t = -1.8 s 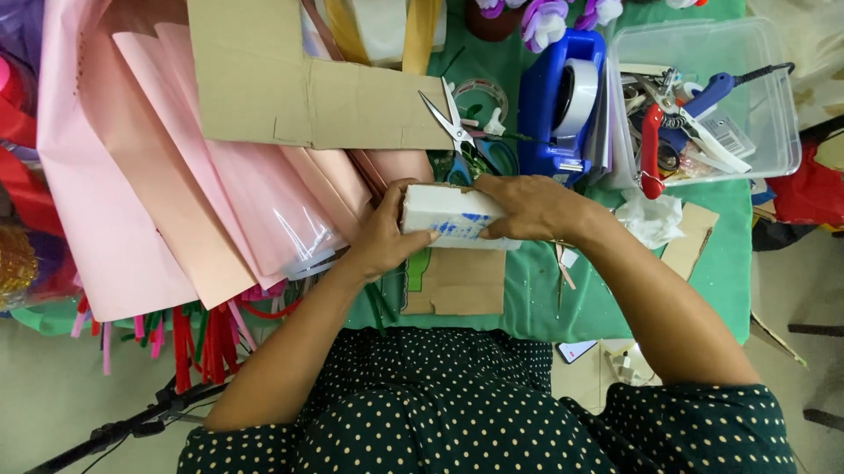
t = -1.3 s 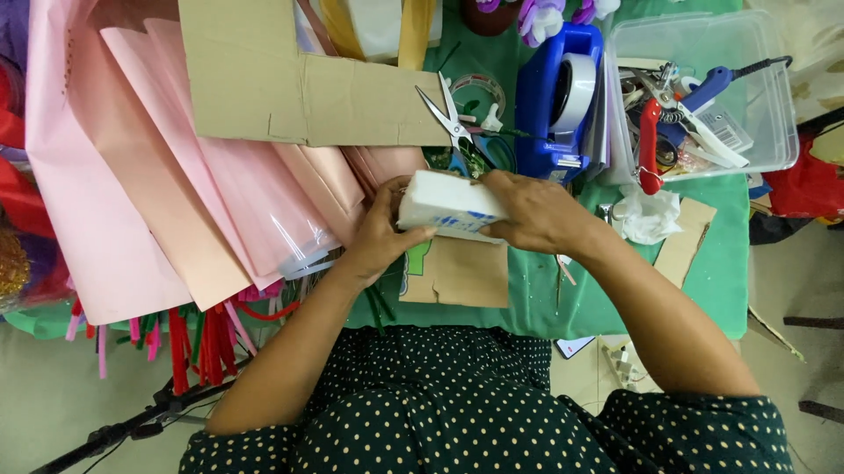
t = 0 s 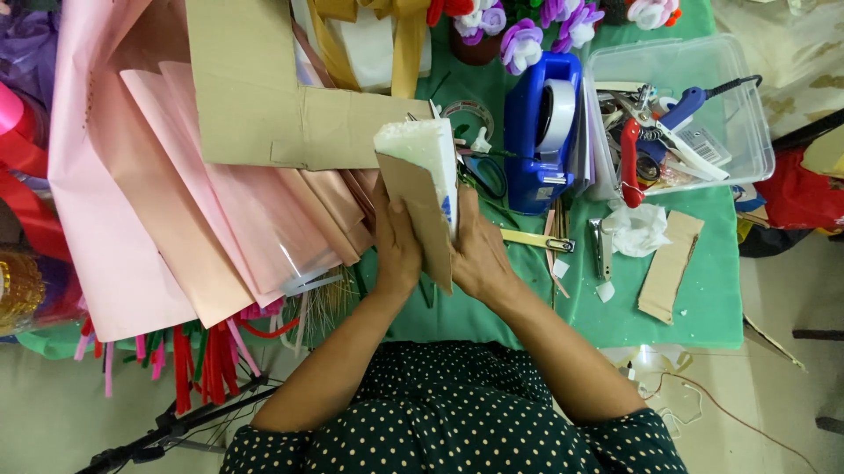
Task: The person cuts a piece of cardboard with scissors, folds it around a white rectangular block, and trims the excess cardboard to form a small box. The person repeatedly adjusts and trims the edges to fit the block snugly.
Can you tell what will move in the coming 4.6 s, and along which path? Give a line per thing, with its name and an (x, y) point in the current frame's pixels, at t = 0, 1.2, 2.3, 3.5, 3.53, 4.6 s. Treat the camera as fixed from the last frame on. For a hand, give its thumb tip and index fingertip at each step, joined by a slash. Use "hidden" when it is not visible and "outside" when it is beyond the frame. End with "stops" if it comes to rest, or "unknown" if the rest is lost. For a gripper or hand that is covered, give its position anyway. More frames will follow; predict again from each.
white foam block: (433, 158) (432, 175) (410, 179) (442, 233) (445, 233) (436, 234)
folded cardboard with printed logo: (419, 217) (413, 202) (401, 231) (458, 235) (467, 234) (473, 226)
small cardboard strip: (670, 266) (670, 266) (670, 266) (670, 266) (670, 266) (730, 261)
left hand: (395, 198)/(386, 158) (425, 199)/(384, 152) (374, 200)/(368, 162) (427, 203)/(424, 182) (427, 202)/(426, 183) (410, 207)/(413, 186)
right hand: (429, 227)/(448, 201) (440, 230)/(449, 218) (428, 248)/(440, 188) (458, 290)/(475, 229) (468, 288)/(484, 229) (693, 287)/(781, 273)

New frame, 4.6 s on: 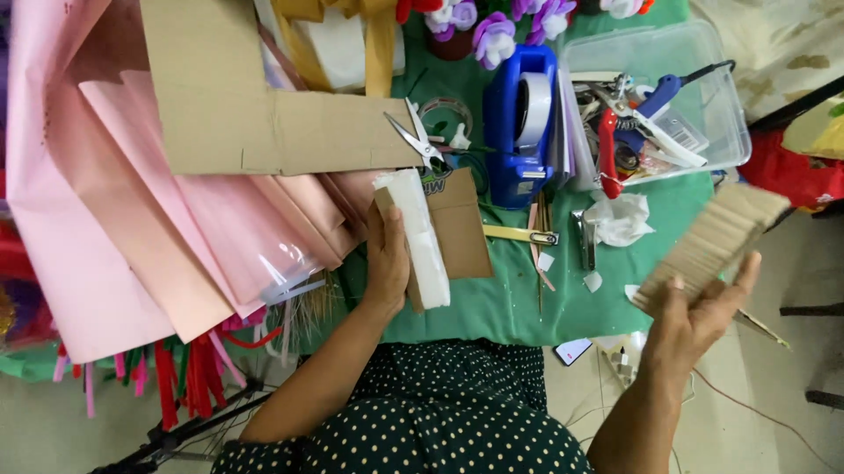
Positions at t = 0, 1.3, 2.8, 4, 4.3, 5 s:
white foam block: (418, 237) (428, 179) (411, 189) (418, 168) (425, 166) (408, 160)
folded cardboard with printed logo: (455, 226) (448, 196) (453, 209) (486, 223) (495, 218) (479, 206)
small cardboard strip: (709, 250) (412, 223) (397, 213) (422, 231) (432, 234) (417, 220)
left hand: (390, 211)/(393, 189) (394, 207)/(377, 176) (382, 175)/(396, 177) (433, 234)/(406, 182) (430, 224)/(406, 169) (414, 217)/(389, 171)
right hand: (676, 278)/(760, 261) (430, 254)/(440, 209) (411, 302)/(409, 232) (431, 278)/(450, 210) (442, 260)/(467, 207) (431, 245)/(442, 195)

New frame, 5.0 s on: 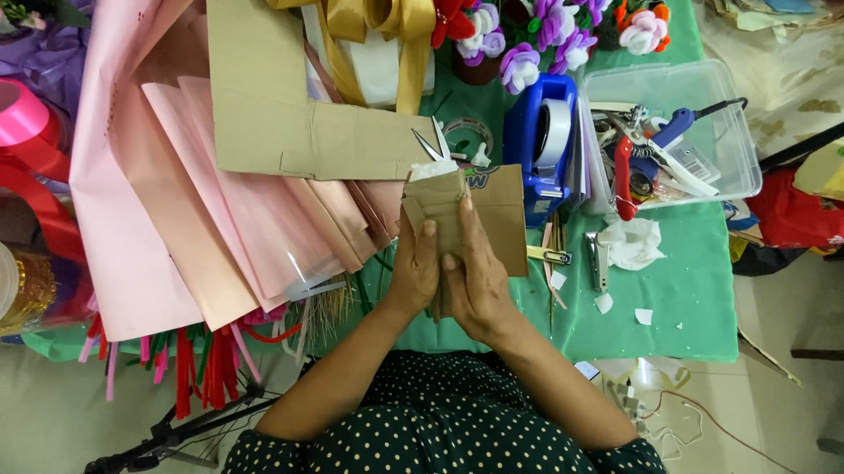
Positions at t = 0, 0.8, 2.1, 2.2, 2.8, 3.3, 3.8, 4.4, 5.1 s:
white foam block: (434, 171) (485, 229) (432, 169) (431, 172) (415, 191) (364, 233) (345, 217) (339, 204) (372, 182)
folded cardboard with printed logo: (498, 217) (531, 216) (500, 211) (499, 216) (487, 221) (407, 212) (385, 194) (380, 172) (412, 151)
small cardboard strip: (439, 226) (488, 277) (435, 224) (432, 227) (408, 241) (338, 254) (315, 238) (308, 219) (338, 198)
blue-handled scissors: (439, 153) (439, 153) (439, 153) (439, 153) (439, 153) (439, 153) (450, 171) (461, 174) (480, 292)
left hand: (436, 225)/(414, 181) (484, 306)/(437, 192) (428, 222)/(409, 169) (422, 228)/(410, 181) (398, 253)/(390, 206) (320, 232)/(318, 203) (276, 192)/(282, 176) (246, 178)/(276, 173) (280, 181)/(286, 148)
right hand: (451, 252)/(465, 204) (469, 282)/(520, 244) (451, 266)/(465, 185) (451, 261)/(466, 188) (422, 300)/(453, 213) (448, 289)/(439, 207) (452, 220)/(481, 196) (479, 205)/(502, 186) (468, 326)/(490, 303)

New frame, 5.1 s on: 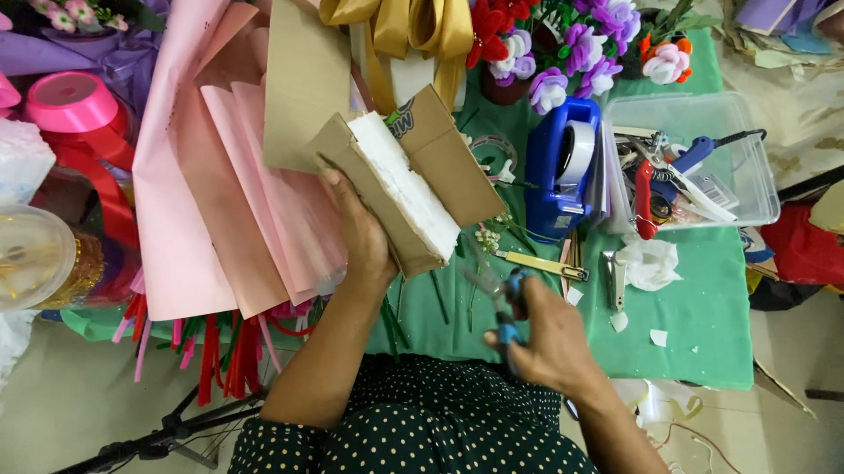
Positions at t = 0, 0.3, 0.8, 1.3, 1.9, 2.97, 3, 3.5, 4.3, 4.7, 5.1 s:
white foam block: (406, 184) (427, 187) (438, 194) (490, 251) (506, 239) (516, 190) (518, 190) (513, 183) (454, 209) (442, 229) (454, 214)
folded cardboard with printed logo: (446, 158) (469, 164) (472, 179) (542, 232) (548, 240) (548, 202) (550, 202) (544, 196) (494, 204) (491, 242) (492, 213)
small cardboard strip: (373, 198) (394, 200) (421, 214) (495, 300) (508, 284) (508, 238) (509, 239) (504, 231) (427, 222) (405, 233) (427, 224)
blue-handled scissors: (501, 296) (485, 290) (506, 297) (574, 304) (573, 297) (563, 237) (564, 237) (561, 233) (554, 222) (615, 251) (547, 256)
left hand: (325, 176)/(327, 149) (353, 177)/(360, 149) (390, 189)/(383, 149) (473, 314)/(450, 213) (485, 300)/(468, 208) (515, 239)/(489, 164) (517, 239)/(490, 163) (508, 231)/(481, 161) (403, 178)/(429, 163) (389, 167)/(446, 188) (410, 178)/(434, 176)
right hand: (487, 329)/(509, 310) (469, 326)/(511, 312) (487, 338)/(514, 316) (564, 349)/(609, 281) (566, 337)/(623, 292) (602, 258)/(609, 247) (602, 255)/(606, 242) (601, 254)/(604, 253) (534, 268)/(528, 274) (592, 288)/(580, 276) (533, 304)/(519, 297)

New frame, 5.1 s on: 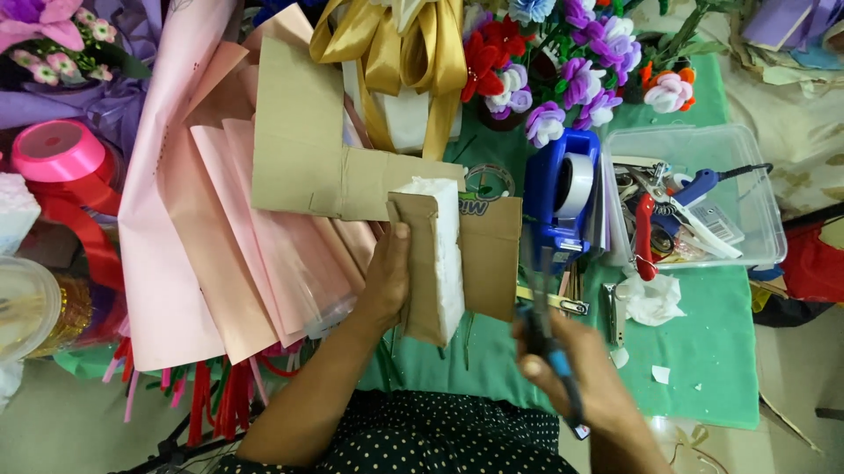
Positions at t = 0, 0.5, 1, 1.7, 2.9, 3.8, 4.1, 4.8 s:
white foam block: (447, 257) (442, 240) (447, 276) (462, 218) (422, 210) (425, 225) stops
folded cardboard with printed logo: (487, 257) (481, 241) (480, 285) (466, 291) (480, 257) (463, 216) (464, 209) (465, 209)
small cardboard strip: (419, 267) (422, 266) (414, 281) (433, 287) (435, 285) (402, 244) stops
blue-handled scissors: (541, 316) (540, 297) (580, 259) (555, 255) (495, 316) (476, 320) stops
left hand: (401, 224)/(428, 214) (403, 236)/(405, 201) (402, 224)/(427, 219) (444, 252)/(456, 244) (434, 262)/(411, 213) (383, 199)/(358, 187) (382, 207)/(370, 193) (386, 210)/(363, 192)
right hand: (526, 363)/(515, 344) (509, 309)/(503, 302) (572, 289)/(515, 265) (527, 279)/(487, 269) (476, 343)/(473, 327) (446, 355)/(482, 334) (447, 365)/(493, 344) (467, 341)/(505, 353)

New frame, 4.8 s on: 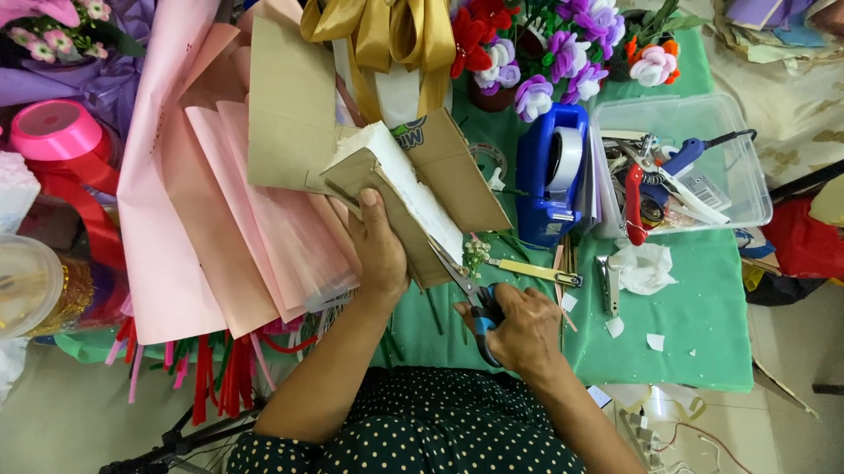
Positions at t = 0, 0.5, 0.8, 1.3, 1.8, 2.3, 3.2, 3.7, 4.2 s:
white foam block: (413, 191) (423, 186) (423, 185) (392, 149) (391, 152) (398, 152) (415, 156) (420, 154) (425, 157)
folded cardboard with printed logo: (455, 174) (464, 179) (464, 178) (463, 180) (465, 184) (470, 189) (482, 197) (486, 193) (490, 191)
small cardboard strip: (393, 217) (410, 219) (410, 218) (415, 221) (416, 222) (421, 222) (433, 228) (437, 228) (441, 230)
blue-handled scissors: (472, 292) (475, 284) (474, 274) (472, 273) (469, 264) (469, 259) (480, 256) (481, 248) (481, 244)
left hand: (378, 172)/(355, 163) (398, 192)/(363, 167) (399, 198)/(367, 171) (403, 196)/(368, 169) (411, 204)/(378, 174) (420, 202)/(380, 173) (429, 197)/(400, 162) (457, 216)/(402, 165) (449, 205)/(414, 163)
right hand: (462, 308)/(499, 319) (462, 305)/(504, 311) (460, 300)/(503, 298) (455, 304)/(493, 301) (453, 296)/(495, 289) (452, 288)/(493, 286) (461, 278)/(492, 282) (465, 271)/(496, 266) (461, 259)/(491, 256)

